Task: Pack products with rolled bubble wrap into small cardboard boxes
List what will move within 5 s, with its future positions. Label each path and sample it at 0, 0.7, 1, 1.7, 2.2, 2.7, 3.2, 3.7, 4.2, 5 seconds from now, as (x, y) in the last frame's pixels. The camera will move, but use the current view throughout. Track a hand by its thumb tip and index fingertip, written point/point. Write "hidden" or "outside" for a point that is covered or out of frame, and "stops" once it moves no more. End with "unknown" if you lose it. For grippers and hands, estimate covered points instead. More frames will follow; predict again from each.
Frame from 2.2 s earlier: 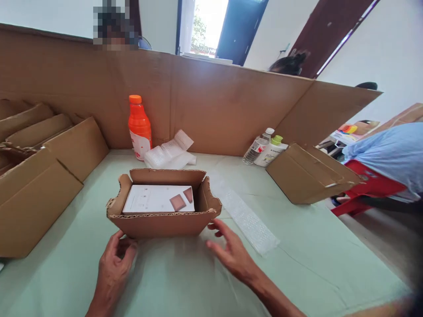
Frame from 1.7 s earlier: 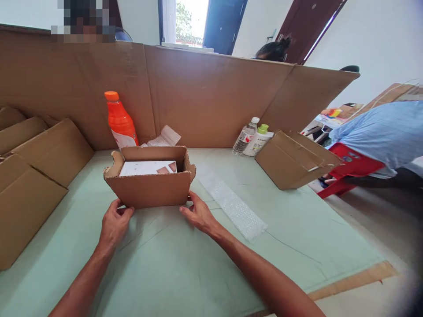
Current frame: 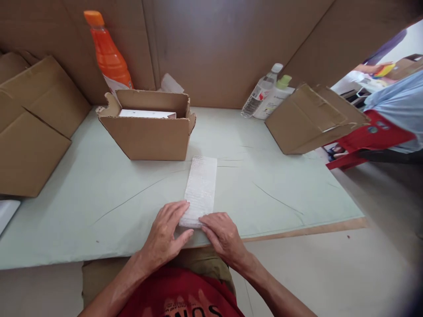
small cardboard box with white product: (149, 128) (149, 128) (149, 128) (149, 128) (149, 128) (149, 128) (149, 128) (149, 128) (149, 128) (164, 130)
bubble wrap strip: (200, 194) (200, 210) (197, 203) (181, 221) (177, 215) (176, 207) (172, 215) (170, 211) (181, 196) (191, 115)
left hand: (187, 223)/(190, 203) (182, 226)/(192, 211) (183, 217)/(183, 203) (174, 222)/(169, 201) (166, 219)/(167, 209) (166, 218)/(166, 202) (172, 217)/(173, 207) (164, 212)/(163, 202) (155, 194)/(156, 187) (141, 155)/(132, 145)
right hand: (204, 224)/(196, 221) (207, 231)/(201, 222) (205, 228)/(197, 221) (199, 212)/(199, 197) (185, 214)/(187, 215) (181, 214)/(179, 208) (183, 216)/(179, 202) (181, 217)/(180, 212) (191, 194)/(193, 188) (191, 109)/(191, 112)

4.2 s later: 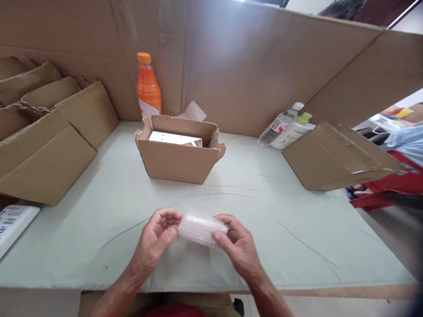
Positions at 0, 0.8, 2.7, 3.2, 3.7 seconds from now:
small cardboard box with white product: (180, 153) (184, 151) (256, 211) (227, 204) (320, 218)
bubble wrap strip: (202, 230) (214, 143) (252, 214) stops
left hand: (176, 225)/(175, 215) (160, 175)/(152, 164) unknown
right hand: (214, 230)/(214, 222) (218, 139)/(217, 141) (265, 270)/(269, 209) unknown

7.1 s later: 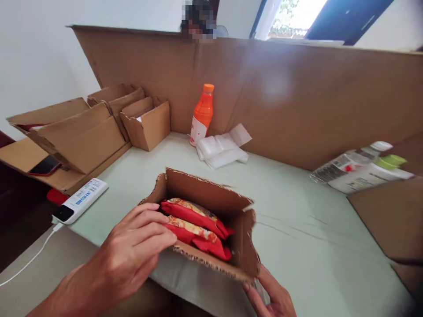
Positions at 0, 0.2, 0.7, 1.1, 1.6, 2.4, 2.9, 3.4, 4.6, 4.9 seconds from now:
small cardboard box with red snack packets: (202, 227) (206, 250) (208, 212) (188, 163) (187, 159) (185, 166) (189, 166) stops
bubble wrap strip: (208, 147) (208, 147) (208, 147) (208, 147) (212, 143) (232, 200) (224, 232) (223, 253) (226, 247) (228, 255)
left hand: (154, 241)/(177, 239) (142, 241)/(142, 209) (172, 222)/(169, 210) (167, 183)/(158, 177) (165, 185)/(157, 180) (163, 186)/(158, 183) (163, 184)/(154, 171) (210, 305)/(222, 285) (211, 280)/(222, 263) (209, 269)/(216, 257)

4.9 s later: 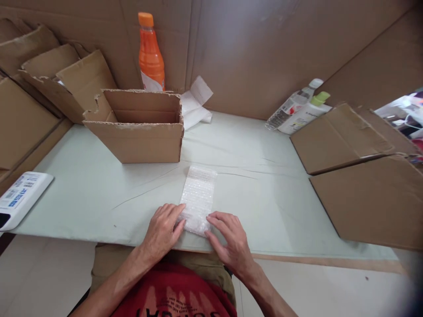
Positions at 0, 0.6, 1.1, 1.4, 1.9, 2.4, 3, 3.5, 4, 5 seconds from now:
small cardboard box with red snack packets: (139, 128) (139, 128) (139, 128) (139, 128) (139, 128) (139, 128) (140, 139) (137, 143) (149, 158) (262, 157)
bubble wrap strip: (198, 203) (197, 208) (186, 222) (191, 230) (190, 207) (189, 210) (170, 102) (169, 129) (169, 147) (169, 147)
left hand: (182, 218)/(187, 207) (183, 214)/(187, 205) (180, 218)/(171, 199) (182, 222)/(177, 198) (180, 215)/(178, 194) (170, 201)/(173, 175) (124, 152)/(137, 145) (126, 170)/(140, 160) unknown
right hand: (207, 229)/(202, 219) (203, 232)/(198, 220) (199, 226)/(195, 216) (206, 215)/(201, 206) (191, 215)/(191, 209) (196, 200)/(194, 194) (175, 96)/(181, 96) (154, 155)/(146, 149) (191, 182)/(190, 161) (264, 186)/(302, 168)

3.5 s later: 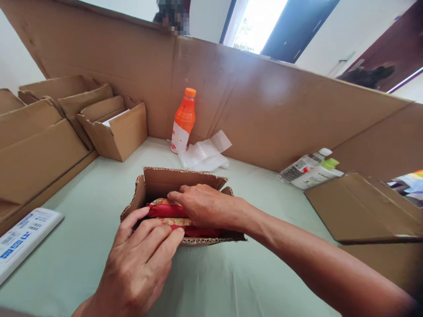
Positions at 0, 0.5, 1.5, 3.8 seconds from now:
small cardboard box with red snack packets: (182, 210) (174, 213) (280, 223) (323, 204)
bubble wrap strip: (203, 187) (195, 201) (195, 201) hidden
small cardboard box with white product: (115, 129) (115, 129) (115, 129) (155, 216)
right hand: (184, 212)/(175, 203) (219, 250)/(218, 221) (298, 263)/(335, 244) (213, 250)/(209, 229)

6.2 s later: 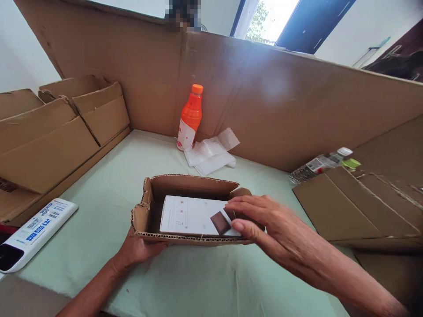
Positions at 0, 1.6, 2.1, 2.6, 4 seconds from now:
small cardboard box with white product: (190, 213) hidden hidden hidden (208, 180)
bubble wrap strip: (211, 148) (214, 147) (213, 146) (247, 206) (244, 225)
right hand: (233, 224)/(222, 214) (203, 157)/(200, 156) (205, 154)/(202, 156) (265, 229)/(256, 217) (254, 263)/(246, 264)

